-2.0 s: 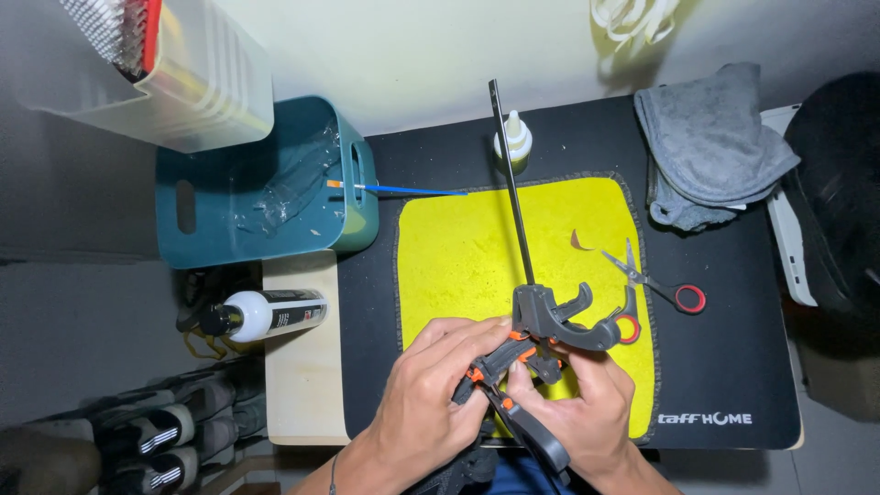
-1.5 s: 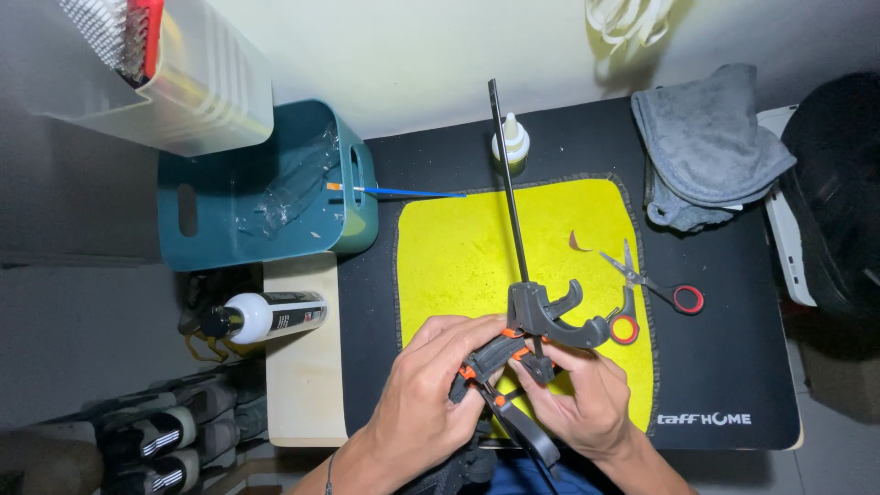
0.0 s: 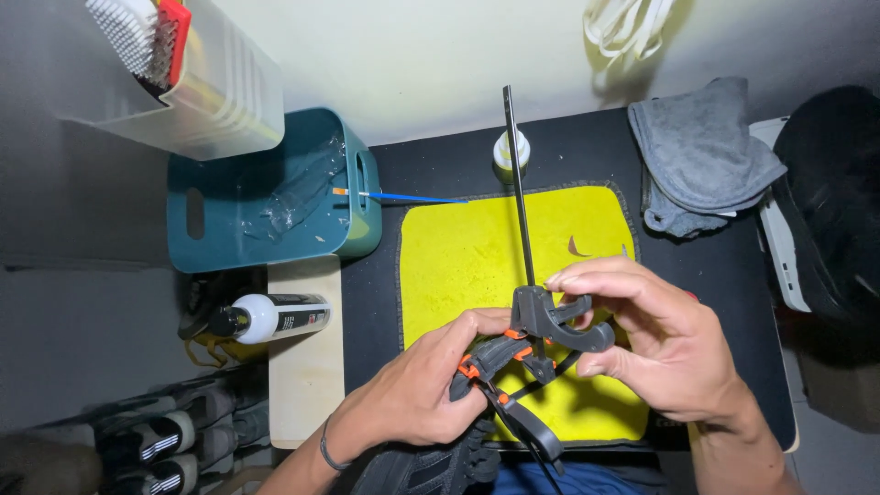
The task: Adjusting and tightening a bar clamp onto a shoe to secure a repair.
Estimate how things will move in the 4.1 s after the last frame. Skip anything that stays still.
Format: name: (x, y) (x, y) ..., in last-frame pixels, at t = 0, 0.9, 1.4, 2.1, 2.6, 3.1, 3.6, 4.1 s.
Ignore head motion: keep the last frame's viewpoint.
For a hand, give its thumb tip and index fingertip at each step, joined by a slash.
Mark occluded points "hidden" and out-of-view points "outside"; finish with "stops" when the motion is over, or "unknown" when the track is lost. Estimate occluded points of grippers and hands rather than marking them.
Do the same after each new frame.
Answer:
black and orange bar clamp: (535, 309) (543, 314) (544, 314) (545, 320) stops
right hand: (575, 369)/(568, 291) (582, 389)/(590, 327) (576, 384)/(593, 346) (591, 396)/(597, 340) (592, 396)/(596, 341) (598, 400)/(597, 347) (599, 401)/(595, 326) (599, 407)/(599, 328)

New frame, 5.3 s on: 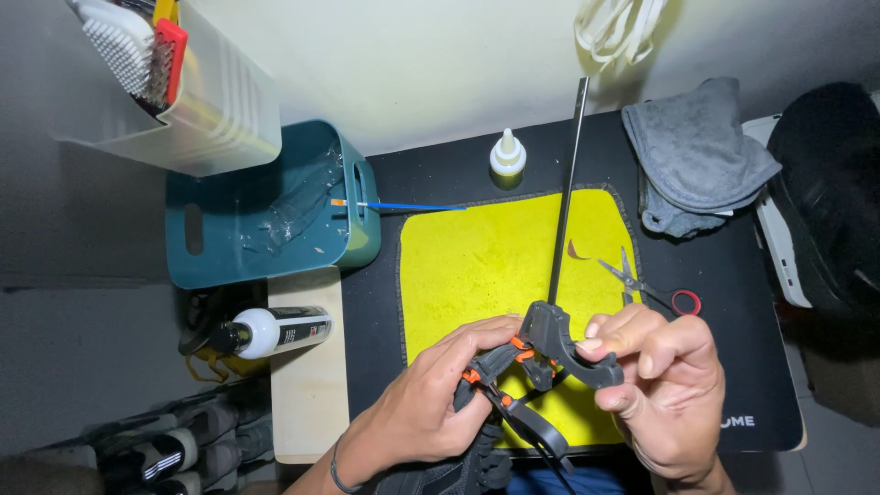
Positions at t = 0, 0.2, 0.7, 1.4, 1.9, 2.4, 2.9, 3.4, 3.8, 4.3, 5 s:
black sneaker with striped side: (448, 469) (449, 470) (446, 473) (452, 470) (451, 466) (450, 468) (448, 454) (459, 472) (459, 487) (462, 492) (402, 475)
black and orange bar clamp: (547, 326) (547, 326) (545, 327) (546, 326) (546, 323) (545, 323) (546, 324) (554, 341) (559, 349) (553, 336) (542, 318)
black and orange bar clamp: (527, 421) (523, 422) (526, 421) (529, 421) (527, 419) (528, 421) (530, 422) (539, 440) (541, 445) (527, 424) (472, 392)
left hand: (498, 386)/(518, 333) (492, 386)/(518, 333) (498, 389)/(517, 332) (499, 387)/(519, 333) (500, 388)/(519, 331) (510, 415)/(520, 325) (487, 383)/(529, 307) (519, 389)/(539, 319) (522, 398)/(538, 325) (511, 442)/(498, 338) (465, 381)/(500, 370)
right hand: (603, 390)/(649, 372) (595, 403)/(641, 367) (616, 401)/(571, 333) (616, 394)/(580, 362) (618, 394)/(572, 325) (614, 388)/(579, 354) (621, 391)/(582, 351) (633, 411)/(589, 364) (639, 422)/(592, 377) (628, 397)/(578, 322) (533, 375)/(528, 346)

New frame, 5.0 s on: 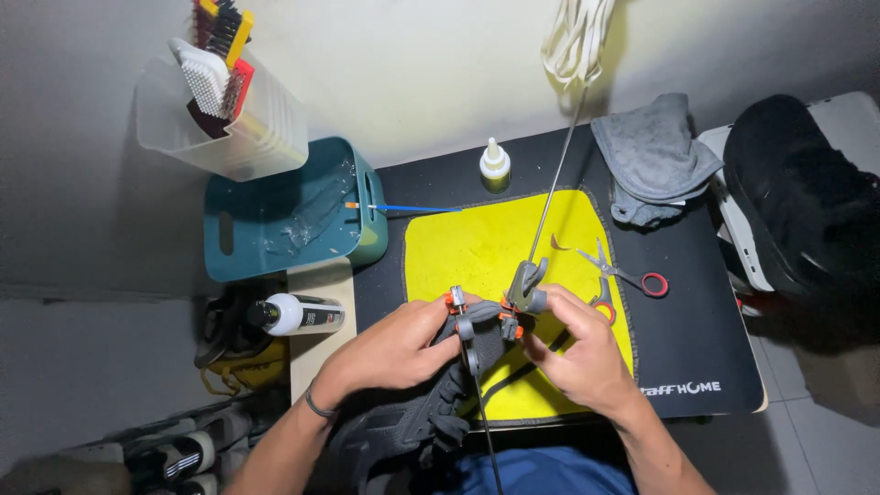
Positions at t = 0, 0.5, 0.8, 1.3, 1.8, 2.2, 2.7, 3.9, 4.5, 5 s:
black sneaker with striped side: (413, 410) (417, 412) (423, 407) (423, 402) (427, 396) (430, 395) (433, 392) stops
black and orange bar clamp: (525, 283) (547, 297) (553, 305) (557, 307) (557, 307) (557, 310) (561, 309) stops
black and orange bar clamp: (469, 344) (490, 355) (507, 371) (513, 375) (515, 373) (516, 378) (525, 381) stops
left hand: (462, 331)/(491, 324) (483, 341)/(499, 318) (482, 344)/(508, 309) (493, 358)/(521, 326) (470, 359)/(517, 319) (511, 308)/(514, 311) (518, 323)/(533, 307) (523, 317)/(535, 307) (504, 315)/(525, 302) (509, 315)/(527, 304)
right hand: (519, 330)/(514, 306) (541, 331)/(516, 314) (525, 332)/(518, 317) (547, 325)/(524, 307) (549, 323)/(520, 305) (549, 323)/(528, 306) (549, 321)/(547, 333) (554, 335)/(554, 320) (550, 333)/(546, 317) (548, 331)/(547, 318)

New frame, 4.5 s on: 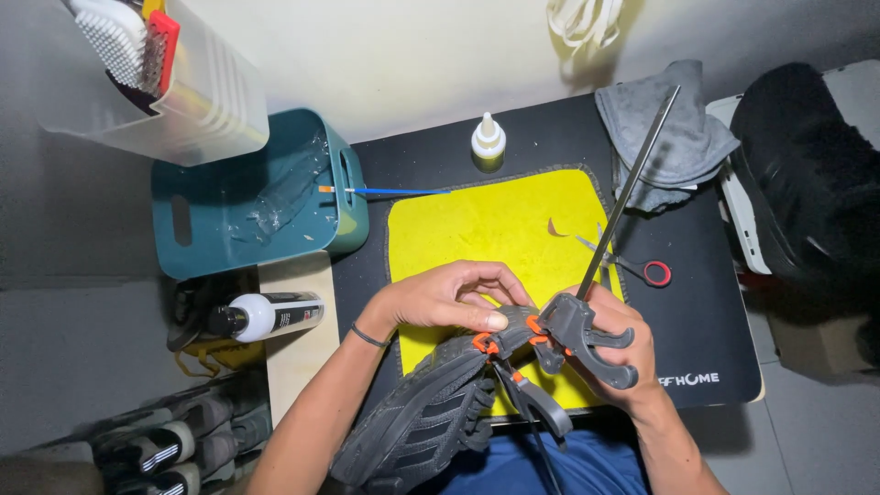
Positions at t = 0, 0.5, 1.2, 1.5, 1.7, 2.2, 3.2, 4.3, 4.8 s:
black and orange bar clamp: (567, 318) (566, 318) (568, 318) (565, 316) (565, 315) (550, 306) (537, 289) (524, 268) (522, 302)
black and orange bar clamp: (528, 396) (528, 397) (529, 398) (525, 394) (525, 393) (503, 380) (475, 357) (448, 319) (439, 340)
left hand: (501, 324)/(522, 305) (506, 324)/(525, 307) (518, 333)/(530, 310) (515, 333)/(530, 310) (515, 331)/(530, 308) (506, 321)/(524, 309) (481, 345)/(509, 310) (482, 335)/(491, 301) (470, 356)/(494, 319)
right hand: (551, 342)/(546, 320) (548, 337)/(546, 321) (547, 338)/(548, 320) (554, 340)/(553, 332) (555, 339)/(558, 341) (544, 333)/(541, 319) (529, 328)/(544, 327) (528, 355)/(544, 331) (523, 388)/(540, 371)

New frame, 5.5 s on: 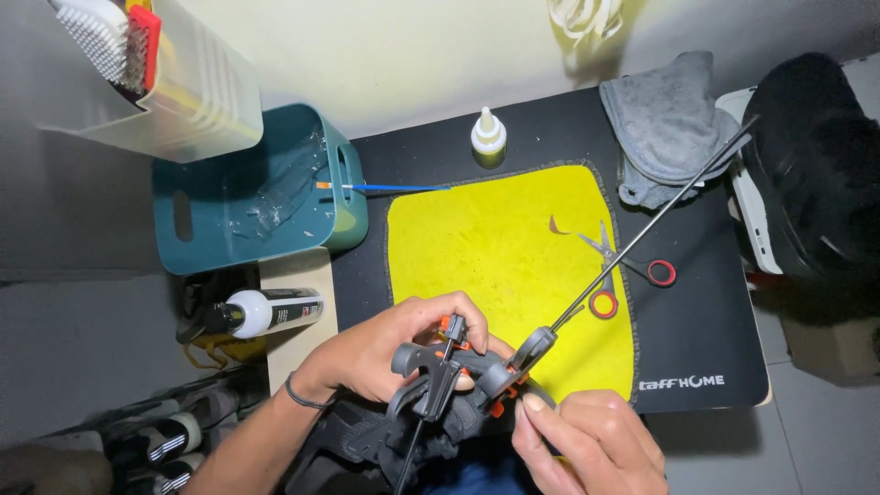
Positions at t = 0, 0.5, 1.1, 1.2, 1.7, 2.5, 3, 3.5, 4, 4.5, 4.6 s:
black sneaker with striped side: (406, 426) (397, 431) (418, 440) (422, 441) (435, 439) (435, 433) (436, 437) (436, 441) (436, 437) (421, 450) (418, 452)
black and orange bar clamp: (533, 349) (546, 313) (560, 310) (568, 316) (577, 320) (574, 318) (575, 317) (572, 319) (568, 308) (559, 309) (554, 309)
black and orange bar clamp: (436, 385) (456, 373) (515, 391) (528, 398) (535, 401) (534, 400) (534, 402) (533, 401) (530, 392) (526, 392) (520, 391)
left hand: (466, 386)/(478, 348) (478, 359)/(483, 329) (480, 358)/(490, 322) (482, 356)/(500, 321) (487, 359)/(508, 321) (487, 356)/(505, 322) (486, 358)/(501, 325) (489, 358)/(504, 324) (491, 359)/(484, 320) (477, 360)/(467, 330) (475, 363)/(465, 329)
right hand: (520, 397)/(530, 397) (535, 358)/(544, 353) (520, 368)/(546, 391) (529, 412)/(525, 370) (530, 373)/(524, 348) (525, 373)/(518, 345) (536, 404)/(562, 388) (575, 373)/(622, 314) (569, 350)/(636, 286) (549, 410)/(560, 371) (539, 414)/(557, 373)

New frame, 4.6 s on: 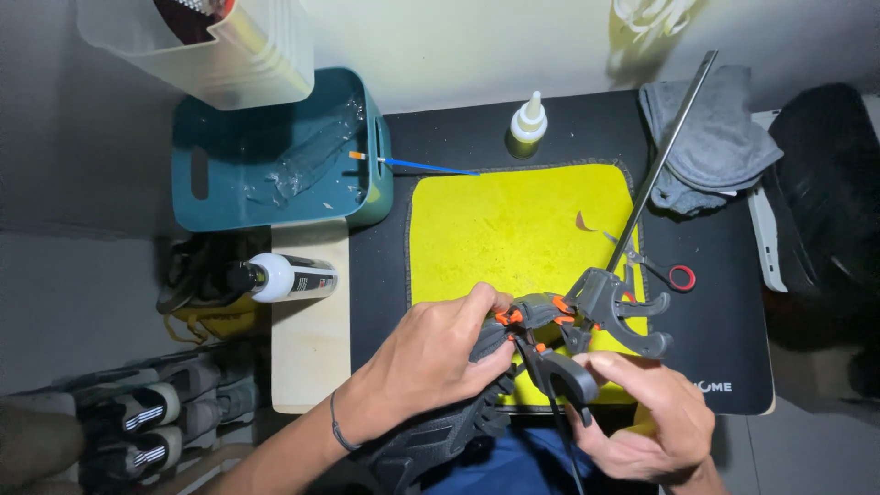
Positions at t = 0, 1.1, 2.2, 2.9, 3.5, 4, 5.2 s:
black sneaker with striped side: (447, 426) (448, 437) (419, 402) (435, 427) (452, 433) (449, 434) (448, 445)
black and orange bar clamp: (597, 294) (603, 301) (554, 238) (585, 272) (604, 297) (596, 292) (599, 301)
black and orange bar clamp: (555, 373) (557, 381) (498, 312) (530, 351) (555, 381) (551, 385) (551, 387)
left hand: (510, 342)/(502, 308) (499, 355)/(486, 327) (474, 313)/(458, 292) (489, 333)/(474, 311) (509, 346)/(487, 323) (503, 349)/(486, 324) (496, 360)/(486, 323)
right hand: (572, 397)/(597, 357) (552, 411)/(567, 385) (535, 332)/(530, 312) (530, 378)/(530, 318) (550, 397)/(561, 361) (563, 423)/(557, 385) (524, 384)/(542, 360)

